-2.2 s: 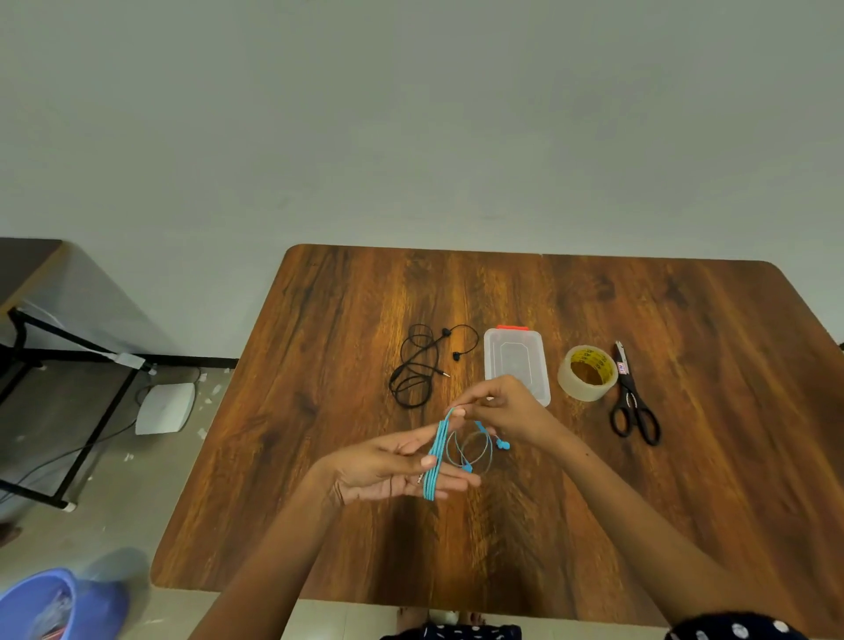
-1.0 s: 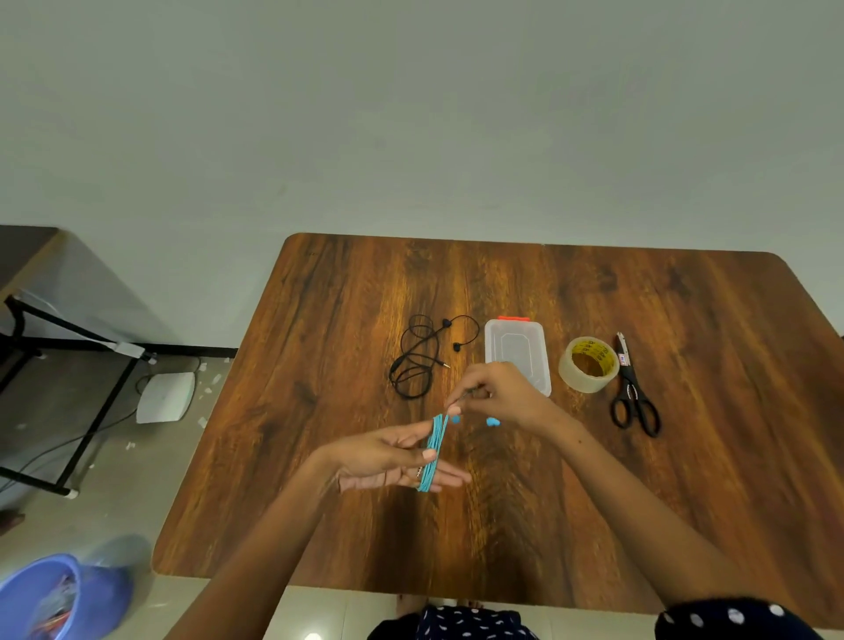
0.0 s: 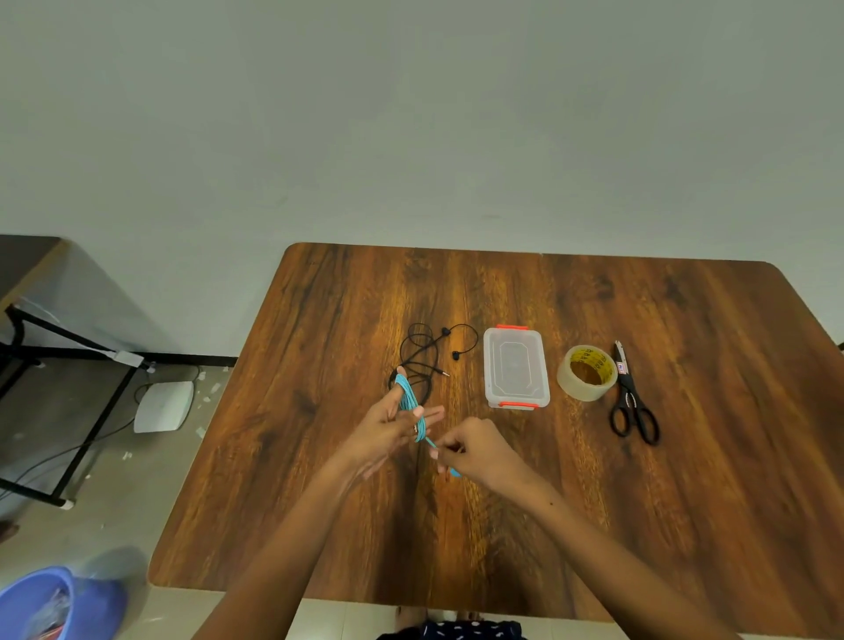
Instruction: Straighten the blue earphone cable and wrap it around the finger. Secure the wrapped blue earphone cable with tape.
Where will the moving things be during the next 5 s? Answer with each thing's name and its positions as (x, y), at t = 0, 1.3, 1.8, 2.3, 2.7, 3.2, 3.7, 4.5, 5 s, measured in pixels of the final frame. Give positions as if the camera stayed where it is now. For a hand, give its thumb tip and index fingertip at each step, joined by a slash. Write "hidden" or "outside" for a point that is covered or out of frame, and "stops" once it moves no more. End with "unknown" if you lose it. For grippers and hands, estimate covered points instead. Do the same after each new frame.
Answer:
blue earphones: (415, 413) (439, 454) (442, 442) (429, 439) (420, 437) (425, 430) (435, 435) (435, 435) (425, 436)
left hand: (427, 412)/(420, 375) (443, 450)/(455, 439) (433, 441)/(446, 439) (441, 443)/(449, 442) (435, 447)/(443, 440) (435, 443)/(445, 435) (440, 441)/(452, 434) (440, 438)/(447, 435) (427, 433)/(433, 431)
right hand: (429, 447)/(434, 464) (445, 441)/(430, 448) (465, 432)/(464, 419) (439, 443)/(436, 426) (433, 450)/(429, 425) (440, 442)/(434, 426) (448, 441)/(442, 423) (443, 439)/(439, 426) (441, 438)/(439, 426)

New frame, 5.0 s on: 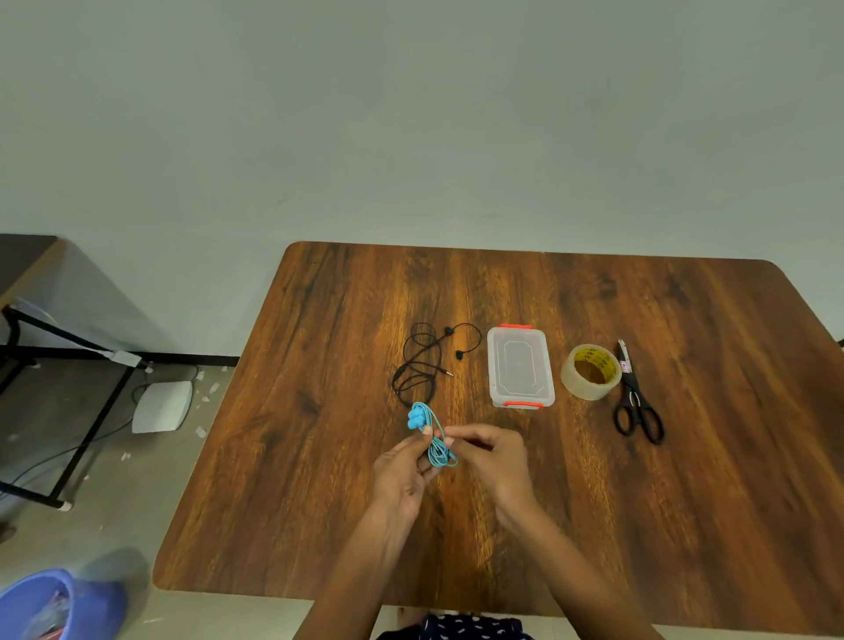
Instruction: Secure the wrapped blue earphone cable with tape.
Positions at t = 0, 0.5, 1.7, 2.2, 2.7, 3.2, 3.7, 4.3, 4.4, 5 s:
blue earphones: (433, 437) (492, 431) (602, 402) (568, 400) (592, 393) (607, 394) (607, 395) (609, 380) (610, 380) (590, 391)
roll of clear tape: (591, 372) (591, 372) (605, 368) (601, 391) (615, 401) (622, 394) (616, 399) (621, 390) stops
left hand: (434, 434)/(440, 432) (496, 427)/(496, 425) (601, 394)/(595, 389) (575, 394)/(569, 393) (594, 391)/(606, 384) (611, 398)/(621, 390) (612, 401)/(611, 393) (617, 372)/(616, 371) (617, 372)/(622, 371) (602, 388)/(587, 385)
right hand: (449, 439)/(446, 427) (521, 415)/(517, 413) (617, 391)/(608, 365) (614, 409)/(609, 399) (619, 429)/(621, 414) (638, 350)/(632, 370) (618, 366)/(617, 371) (629, 362)/(625, 364) (625, 368)/(623, 368) (599, 410)/(592, 384)

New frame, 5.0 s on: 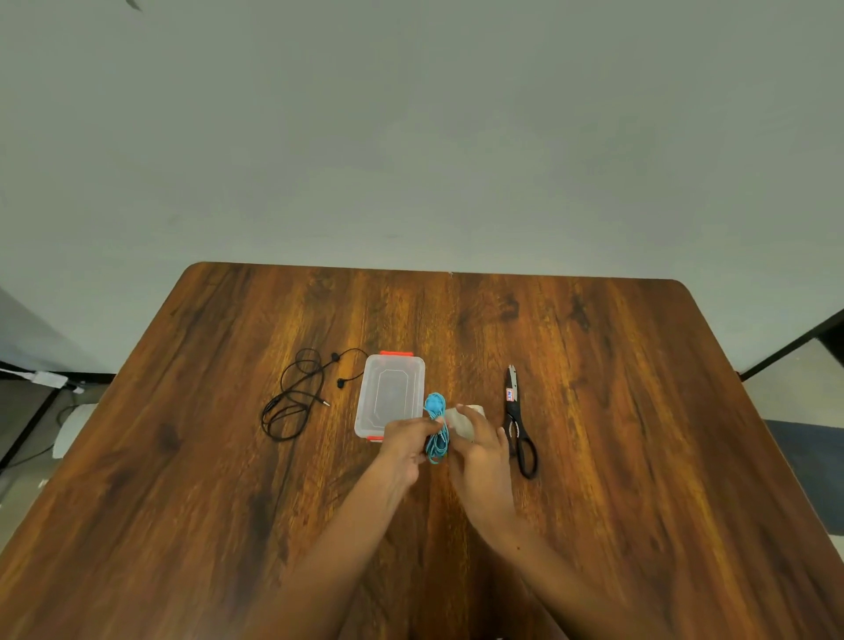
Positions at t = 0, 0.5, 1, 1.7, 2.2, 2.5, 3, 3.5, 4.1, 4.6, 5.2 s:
blue earphones: (437, 428) (429, 427) (423, 424) (426, 415) (456, 416) (450, 421) (437, 428) (446, 426) (423, 431) stops
roll of clear tape: (464, 425) (466, 432) (462, 430) (471, 432) (469, 439) (469, 439) (459, 449) (461, 455) stops
black-handled scissors: (514, 422) (514, 422) (514, 422) (514, 422) (527, 414) (523, 419) (516, 443) (538, 519) (527, 588) (488, 544) (478, 529)
left hand: (445, 424)/(438, 420) (438, 424)/(438, 421) (433, 423)/(432, 417) (437, 413)/(438, 410) (467, 418)/(462, 414) (459, 422)/(453, 421) (445, 427)/(439, 421) (455, 426)/(442, 420) (432, 431)/(423, 421) (431, 433)/(425, 423) (435, 431)/(434, 422)
right hand: (443, 448)/(440, 420) (470, 447)/(468, 411) (465, 457)/(452, 414) (461, 459)/(476, 416) (508, 448)/(507, 428) (509, 449)/(521, 444) (502, 448)/(507, 462) (528, 482)/(504, 514) (522, 526)/(477, 583) (495, 507)/(441, 550) (487, 508)/(444, 543)

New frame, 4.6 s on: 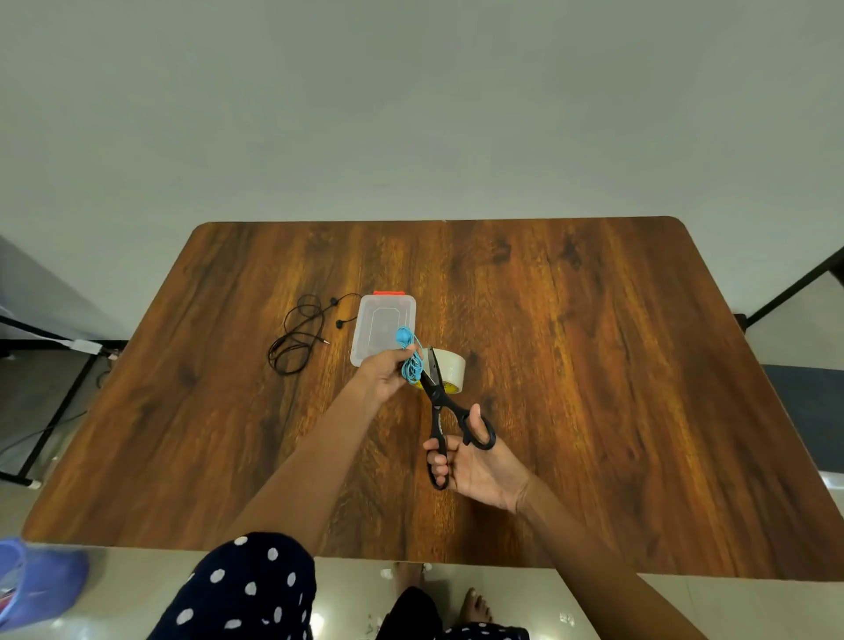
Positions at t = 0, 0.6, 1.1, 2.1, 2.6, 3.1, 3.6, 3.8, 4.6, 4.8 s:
blue earphones: (410, 358) (412, 355) (408, 355) (385, 351) (388, 363) (390, 364) (379, 366) (382, 368) (380, 392) (372, 389)
roll of clear tape: (443, 371) (443, 371) (443, 371) (443, 371) (443, 371) (459, 364) (456, 359) stops
black-handled scissors: (442, 408) (437, 402) (438, 402) (488, 357) (503, 363) (491, 354) stops
left hand: (417, 354)/(414, 350) (420, 353)/(421, 348) (417, 353)/(420, 348) (391, 346)/(394, 344) (393, 358)/(394, 354) (394, 358)/(395, 350) (385, 359)/(386, 353) (387, 361)/(391, 357) (387, 384)/(395, 378) (379, 381)/(386, 377)
right hand: (468, 405)/(422, 446) (460, 405)/(424, 440) (450, 413)/(434, 447) (479, 367)/(480, 391) (502, 390)/(514, 394) (487, 369)/(493, 362) (474, 352)/(484, 356) (477, 357)/(487, 360) (396, 370)/(402, 360) (391, 368)/(397, 357)

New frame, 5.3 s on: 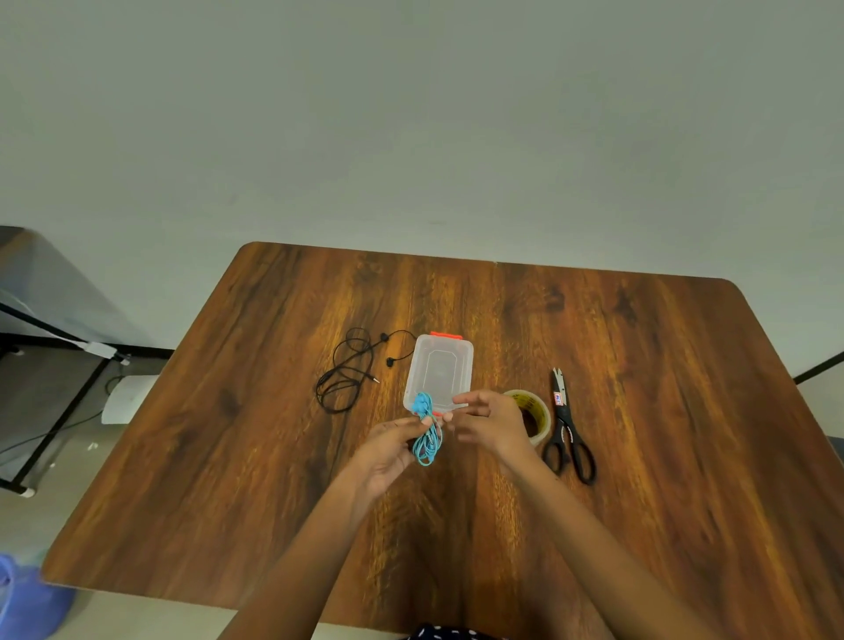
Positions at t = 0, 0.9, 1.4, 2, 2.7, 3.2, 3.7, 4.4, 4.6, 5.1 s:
blue earphones: (426, 430) (425, 419) (431, 423) (434, 428) (440, 437) (447, 445) (451, 445) (447, 462) (446, 463) (449, 456)
left hand: (431, 424)/(441, 419) (430, 412)/(433, 412) (435, 417)/(438, 419) (439, 423)/(444, 422) (453, 433)/(454, 428) (457, 440)/(457, 433) (458, 451)/(459, 446) (463, 462)/(465, 456) (463, 465)/(463, 456) (447, 447)/(461, 444)
right hand: (446, 415)/(454, 401) (451, 411)/(466, 390) (455, 425)/(467, 400) (457, 423)/(467, 396) (446, 428)/(450, 398) (447, 435)/(449, 410) (450, 446)/(458, 410) (457, 453)/(469, 419) (458, 454)/(472, 423) (452, 444)/(465, 417)

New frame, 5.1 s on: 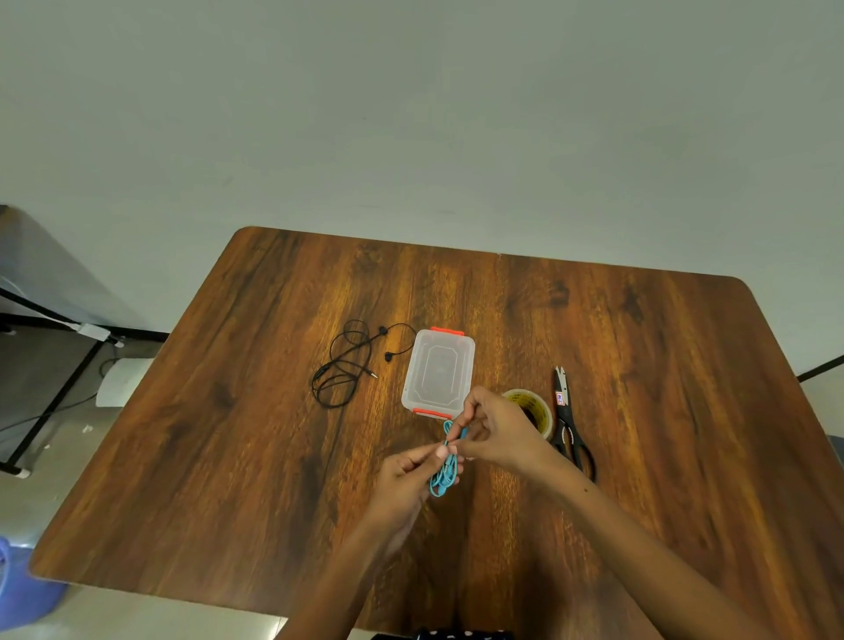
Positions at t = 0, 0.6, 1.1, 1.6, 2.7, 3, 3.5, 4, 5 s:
blue earphones: (447, 461) (439, 436) (435, 433) (440, 437) (445, 454) (444, 455) (446, 457) (444, 456) (432, 446)
left hand: (446, 452)/(460, 448) (438, 434)/(440, 424) (432, 431)/(433, 417) (437, 434)/(445, 423) (440, 433)/(443, 440) (434, 434)/(445, 443) (444, 446)/(447, 446) (444, 438)/(456, 436) (440, 438)/(440, 437)
right hand: (450, 448)/(465, 421) (446, 426)/(461, 403) (444, 423)/(445, 421) (444, 436)/(441, 430) (441, 446)/(444, 440) (444, 441)/(441, 440) (442, 445)/(446, 443) (444, 445)/(436, 449) (444, 465)/(440, 452)

